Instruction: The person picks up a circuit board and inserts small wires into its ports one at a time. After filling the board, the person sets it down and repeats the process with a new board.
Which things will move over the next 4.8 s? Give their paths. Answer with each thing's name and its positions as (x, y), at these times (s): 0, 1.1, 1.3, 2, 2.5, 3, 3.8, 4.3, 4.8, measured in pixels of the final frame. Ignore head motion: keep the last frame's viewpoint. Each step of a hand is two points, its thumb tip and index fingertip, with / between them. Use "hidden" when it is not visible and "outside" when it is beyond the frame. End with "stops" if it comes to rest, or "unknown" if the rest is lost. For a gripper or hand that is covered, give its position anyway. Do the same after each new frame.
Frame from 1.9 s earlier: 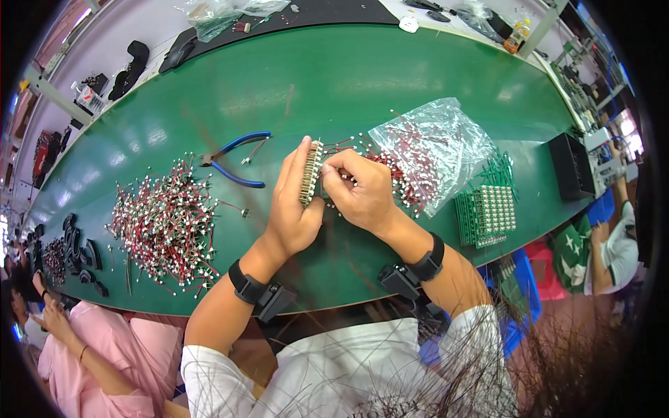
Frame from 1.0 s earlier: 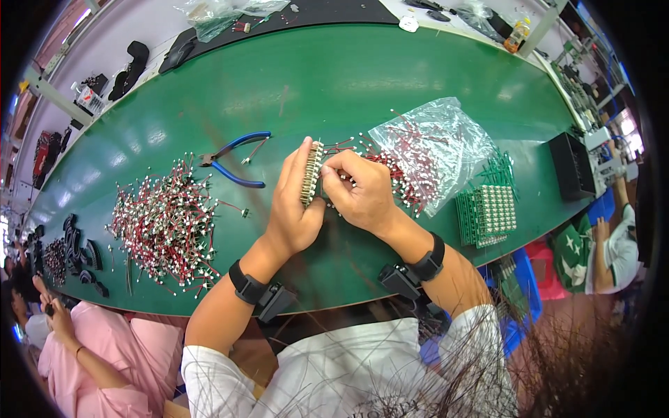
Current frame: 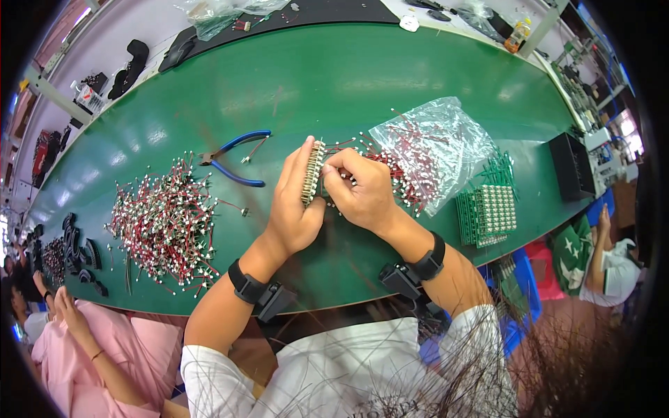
circuit board with rows of white ports: (313, 171) (312, 169) (294, 164) (270, 155) (293, 162) (294, 161) (305, 169) (310, 169) (311, 170)
small red wire with white connectors: (342, 173) (341, 171) (315, 156) (294, 143) (314, 150) (315, 153) hidden hidden hidden
left hand: (311, 196)/(312, 138) (306, 194)/(310, 137) (292, 186)/(286, 130) (280, 173)/(250, 126) (297, 185)/(276, 129) (297, 182)/(279, 129) (310, 185)/(297, 138) (314, 185)/(303, 135) (312, 181)/(303, 132)
right hand: (328, 167)/(329, 167) (325, 164)/(326, 160) (329, 163)/(331, 153) (328, 165)/(318, 153) (326, 169)/(322, 162) (323, 172)/(321, 169) (320, 175)/(317, 167) (322, 174)/(322, 170) (324, 174)/(324, 169)

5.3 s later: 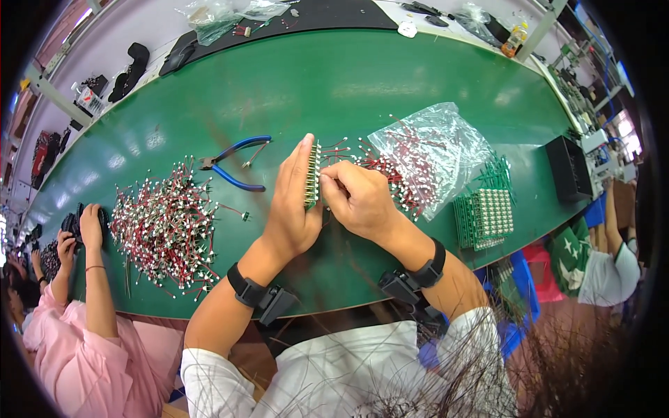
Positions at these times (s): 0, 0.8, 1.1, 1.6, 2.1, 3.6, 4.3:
circuit board with rows of white ports: (314, 176) (316, 176) (306, 171) (288, 158) (283, 160) (303, 172) (303, 172)
small red wire with white connectors: (322, 176) (324, 173) (318, 162) (308, 144) (304, 151) (325, 160) (325, 162)
small red wire with white connectors: hidden hidden hidden hidden (325, 165) (322, 181) (324, 182)
left hand: (312, 193)/(308, 139) (306, 194)/(315, 140) (303, 189)/(298, 141) (296, 183)/(274, 130) (290, 182)/(266, 133) (307, 192)/(298, 141) (308, 190)/(298, 140)
right hand: (324, 178)/(325, 177) (324, 175)/(326, 175) (319, 170)/(317, 165) (341, 164)/(327, 158) (340, 164)/(328, 159) (321, 181)/(322, 174) (322, 182)/(320, 175)

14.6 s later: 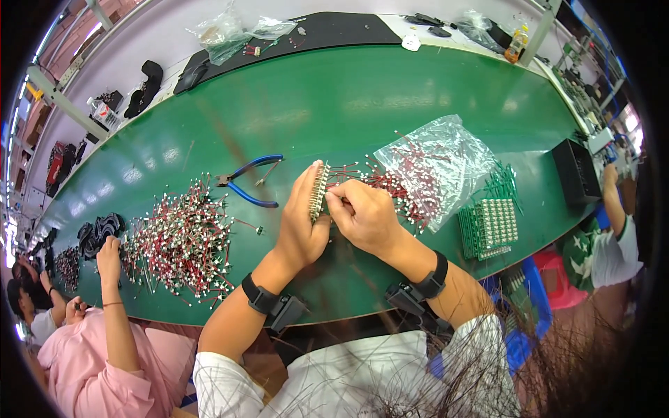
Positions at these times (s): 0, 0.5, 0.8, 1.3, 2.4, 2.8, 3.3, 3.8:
circuit board with rows of white ports: (320, 190) (319, 191) (301, 185) (298, 182) (319, 191) stops
small red wire with white connectors: hidden hidden (335, 190) (322, 204) (335, 204) stops
left hand: (322, 208)/(316, 164) (319, 209)/(318, 165) (302, 203)/(297, 160) (302, 200)/(289, 157) (317, 203)/(318, 161) stops

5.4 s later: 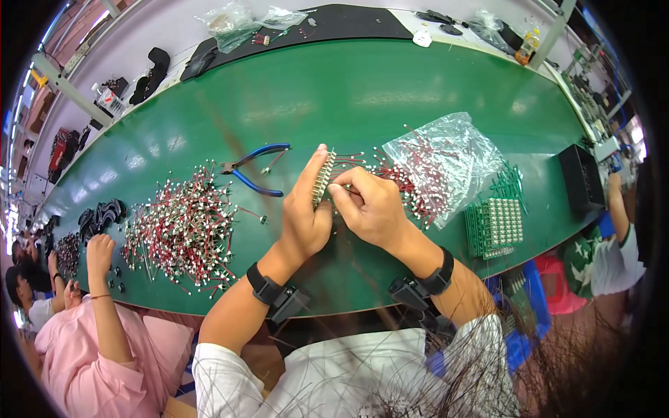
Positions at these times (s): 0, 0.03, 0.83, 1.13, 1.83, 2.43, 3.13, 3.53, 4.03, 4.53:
circuit board with rows of white ports: (324, 178) (322, 177) (294, 166) (296, 166) (296, 166) (298, 167) (311, 175) (319, 179) (324, 181) (324, 181)
small red wire with white connectors: (343, 187) (343, 187) (320, 165) (320, 164) (321, 161) (323, 162) hidden hidden hidden hidden
left hand: (319, 196)/(323, 154) (318, 196)/(321, 153) (298, 184)/(286, 140) (301, 184)/(290, 141) (298, 187)/(291, 139) (298, 185)/(290, 140) (311, 192)/(307, 147) (321, 194)/(316, 151) (325, 193)/(326, 155) (321, 189)/(328, 154)
right hand: (337, 188)/(340, 182) (338, 188)/(340, 181) (345, 189)/(321, 179) (349, 186)/(330, 155) (337, 189)/(322, 168) (335, 187)/(319, 182) (330, 196)/(328, 193) (331, 198)/(331, 196) (336, 196)/(336, 197) (337, 195)/(338, 197)

